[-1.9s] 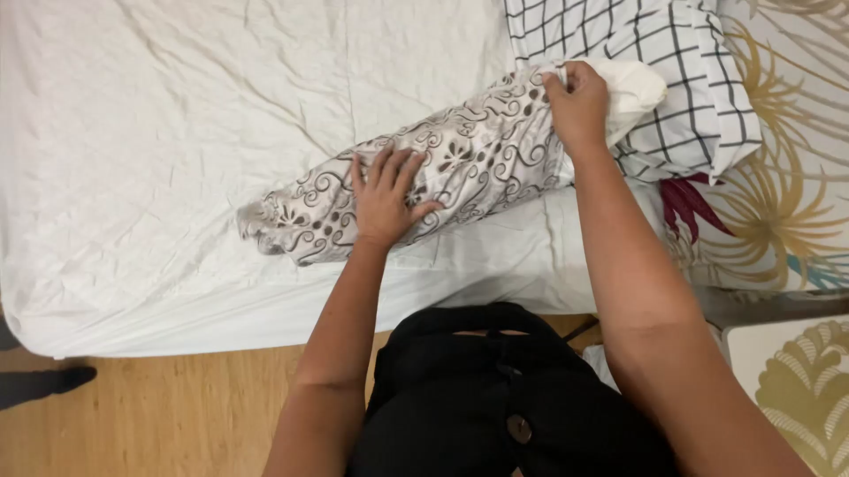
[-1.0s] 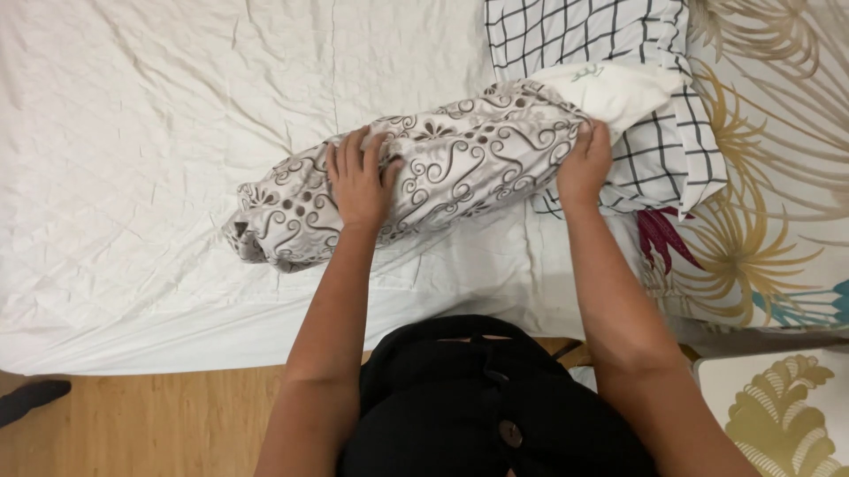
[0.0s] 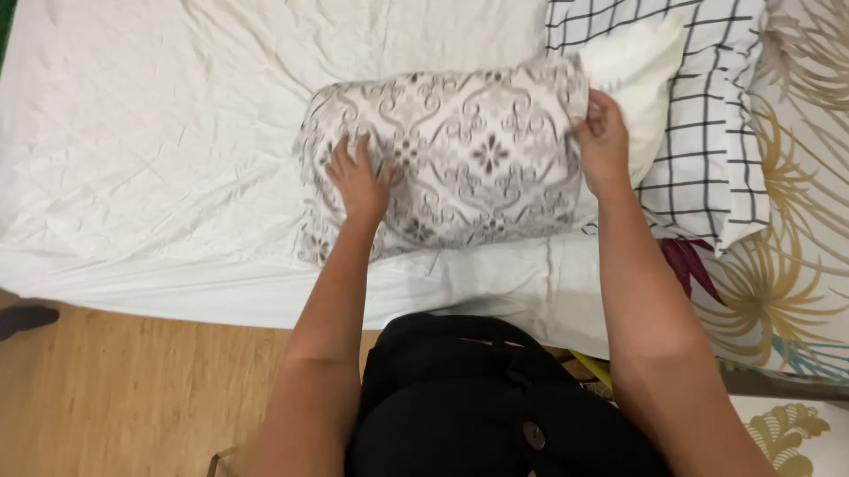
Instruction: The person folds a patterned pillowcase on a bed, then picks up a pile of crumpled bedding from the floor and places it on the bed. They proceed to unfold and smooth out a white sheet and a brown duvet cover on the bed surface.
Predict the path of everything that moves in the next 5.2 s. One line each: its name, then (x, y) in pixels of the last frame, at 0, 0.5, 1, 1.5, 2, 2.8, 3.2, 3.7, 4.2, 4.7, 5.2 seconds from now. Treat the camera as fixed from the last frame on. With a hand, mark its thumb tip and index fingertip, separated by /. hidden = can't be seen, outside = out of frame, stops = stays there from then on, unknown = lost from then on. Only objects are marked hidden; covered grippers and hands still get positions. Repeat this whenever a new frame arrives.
patterned pillowcase: (444, 159) (438, 143) (442, 132) (442, 135) (450, 136) (448, 142) (447, 132) (443, 127) (457, 132) (462, 140) (466, 132)
white pillow: (634, 86) (602, 86) (596, 89) (604, 97) (605, 78) (610, 97) (604, 93) (605, 93) (613, 90) (613, 93) (606, 82)
left hand: (394, 168)/(366, 136) (355, 225)/(341, 220) (398, 178)/(396, 175) (395, 220)/(385, 186) (401, 218)/(393, 212) (347, 257)/(356, 261) (345, 203)/(351, 205) (341, 178)/(340, 173) (319, 212)/(314, 212) (362, 218)/(357, 217) (370, 223)/(359, 223)
right hand: (573, 120)/(588, 92) (554, 188)/(576, 154) (566, 168)/(570, 169) (580, 163)/(577, 161) (604, 158)/(617, 143) (493, 167)/(498, 165) (521, 145)/(524, 142) (463, 183)/(465, 177) (527, 165)/(527, 162) (484, 195)/(488, 193) (417, 165)/(425, 156)

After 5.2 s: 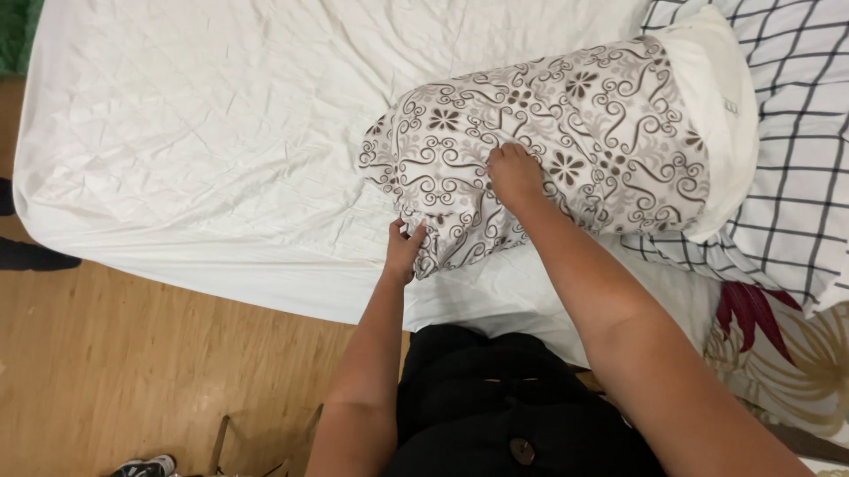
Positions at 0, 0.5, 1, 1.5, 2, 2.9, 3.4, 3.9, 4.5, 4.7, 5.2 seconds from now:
patterned pillowcase: (544, 143) (530, 148) (541, 153) (547, 157) (548, 160) (551, 176) (543, 189) (548, 194) (545, 186) stops
left hand: (424, 223)/(409, 219) (417, 209)/(405, 210) (427, 152)/(405, 152) (441, 142)/(434, 142) (424, 148)/(416, 141) (429, 180)/(415, 166) (422, 212)/(421, 201) (434, 227)/(425, 211) (422, 193)/(399, 178) (435, 189)/(432, 172) (466, 182)/(452, 166)
right hand: (486, 172)/(495, 163) (541, 169)/(542, 169) (554, 224)/(557, 221) (526, 145)/(527, 134) (555, 76)/(554, 76) (576, 168)/(578, 169) (527, 121)/(528, 116) (504, 145)/(493, 136) (568, 99)/(571, 101) (574, 107)/(579, 110) (562, 109)/(560, 112)

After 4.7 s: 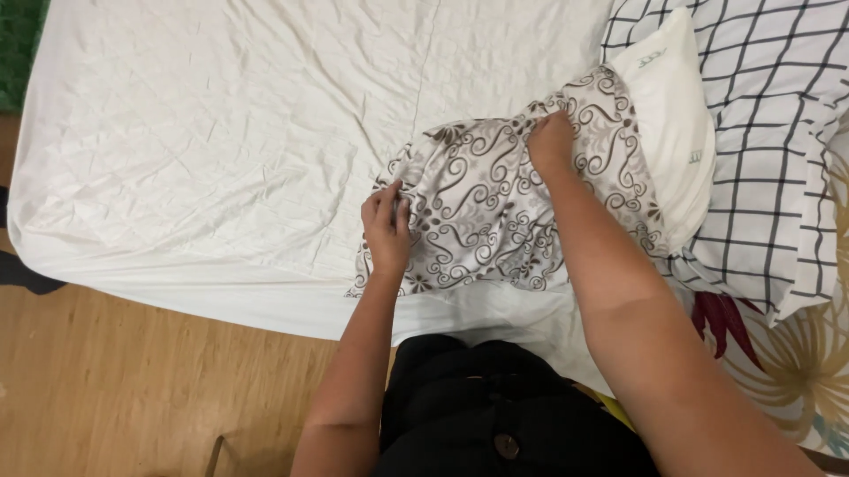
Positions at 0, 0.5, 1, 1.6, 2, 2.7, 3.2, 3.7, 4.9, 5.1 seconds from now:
patterned pillowcase: (515, 196) (517, 196) (516, 201) (518, 200) (522, 196) (519, 198) (503, 184) (519, 174) (517, 149) (511, 154)
white pillow: (674, 122) (670, 121) (666, 116) (669, 118) (667, 118) (668, 122) (662, 112) (696, 46) (705, 120) (689, 109)
left hand: (403, 203)/(399, 187) (433, 195)/(419, 180) (457, 230)/(447, 206) (435, 209)/(422, 201) (399, 186)/(398, 183) (437, 193)/(414, 180) (439, 198)/(417, 196) (356, 174)/(353, 184) (450, 259)/(424, 212) (428, 266)/(374, 242)
right hand: (543, 117)/(548, 121) (526, 120)/(526, 123) (445, 161)/(447, 151) (491, 146)/(494, 147) (478, 142)/(486, 142) (484, 134)/(482, 136) (601, 122)/(615, 114) (744, 120)/(742, 131) (687, 209)/(689, 213) (671, 213)/(678, 213)

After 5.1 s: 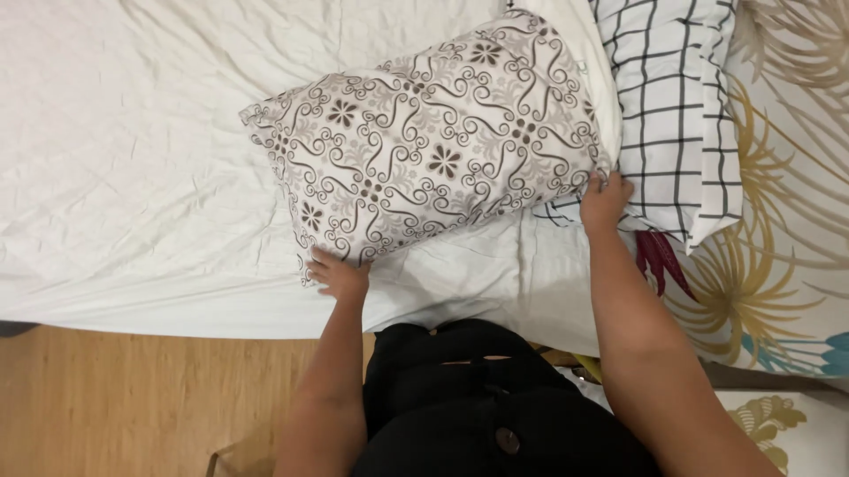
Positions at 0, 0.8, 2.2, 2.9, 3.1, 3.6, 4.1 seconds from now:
patterned pillowcase: (431, 139) (368, 177) (350, 167) (360, 181) (346, 177) (363, 185) (364, 190)
white pillow: (589, 69) (553, 130) (509, 184) (525, 159) (508, 166) (524, 190) (517, 199)
left hand: (371, 262)/(313, 246) (125, 190)/(137, 174) (450, 275)/(443, 258) (514, 282)/(510, 269) (502, 258)/(487, 249) (491, 288)/(496, 270) (498, 254)/(483, 250)
right hand: (595, 174)/(603, 173) (614, 154)/(606, 155) (483, 282)/(517, 240) (477, 224)/(461, 213) (460, 243)/(449, 238) (508, 239)/(491, 247) (515, 207)/(529, 195)

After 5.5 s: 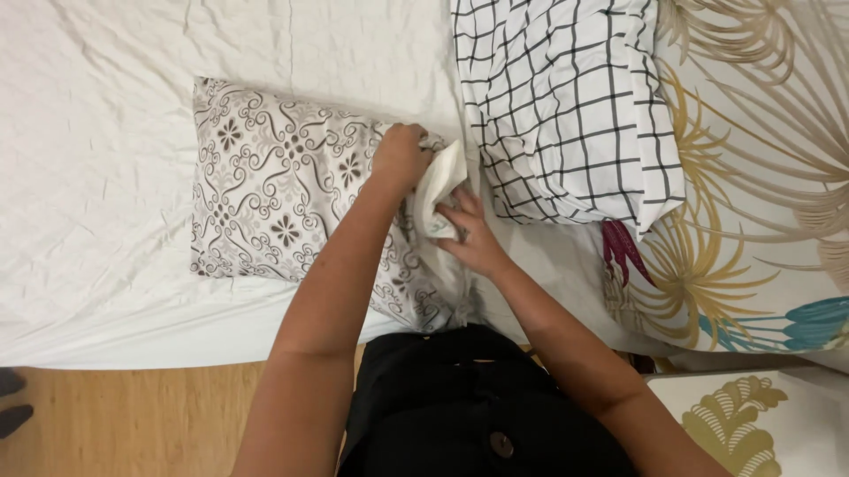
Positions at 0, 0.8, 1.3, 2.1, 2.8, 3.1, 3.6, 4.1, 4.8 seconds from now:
patterned pillowcase: (312, 192) (324, 185) (217, 184) (330, 171) (324, 236) (322, 241) (295, 230) (350, 180) (371, 170)
white pillow: (442, 192) (471, 224) (424, 188) (464, 274) (477, 300) (474, 296) hidden hidden hidden
left hand: (431, 145)/(420, 125) (473, 137)/(461, 141) (136, 138)/(150, 122) (523, 293)/(510, 289) (332, 186)/(326, 162) (328, 217)/(317, 203) (206, 194)/(219, 200) (341, 246)/(304, 205) (367, 259)/(342, 208)
right hand: (438, 243)/(438, 207) (444, 181)/(458, 149) (288, 127)/(290, 119) (467, 238)/(476, 221) (479, 223)/(465, 217) (445, 219)/(456, 217) (428, 160)/(418, 111) (529, 168)/(526, 148) (553, 106)/(561, 103)

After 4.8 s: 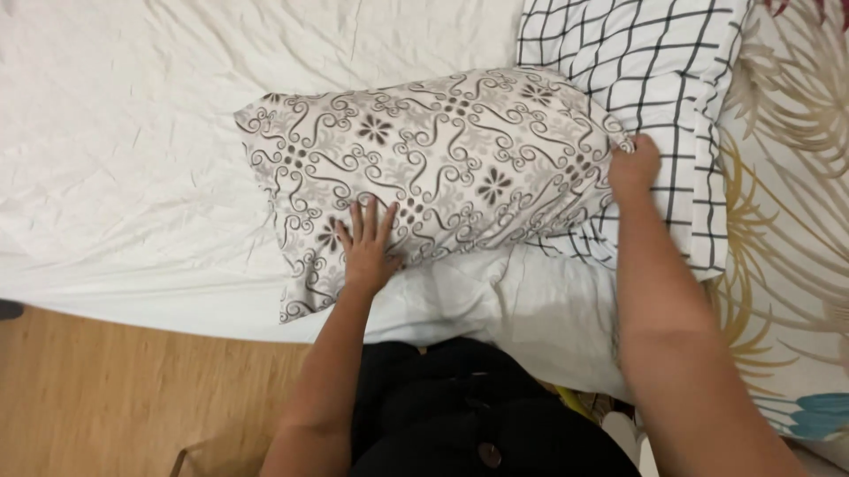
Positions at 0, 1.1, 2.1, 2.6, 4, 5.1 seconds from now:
patterned pillowcase: (424, 172) (443, 166) (397, 185) (417, 184) (408, 151) (465, 156)
left hand: (402, 259)/(392, 205) (405, 276)/(390, 221) (179, 186)/(154, 178) (364, 233)/(336, 195) (416, 239)/(413, 197) (404, 249)/(393, 198)
right hand: (615, 146)/(623, 146) (618, 167)/(622, 173) (641, 158)/(638, 163) (609, 187)/(583, 183) (568, 183)/(583, 185) (560, 250)/(570, 243)

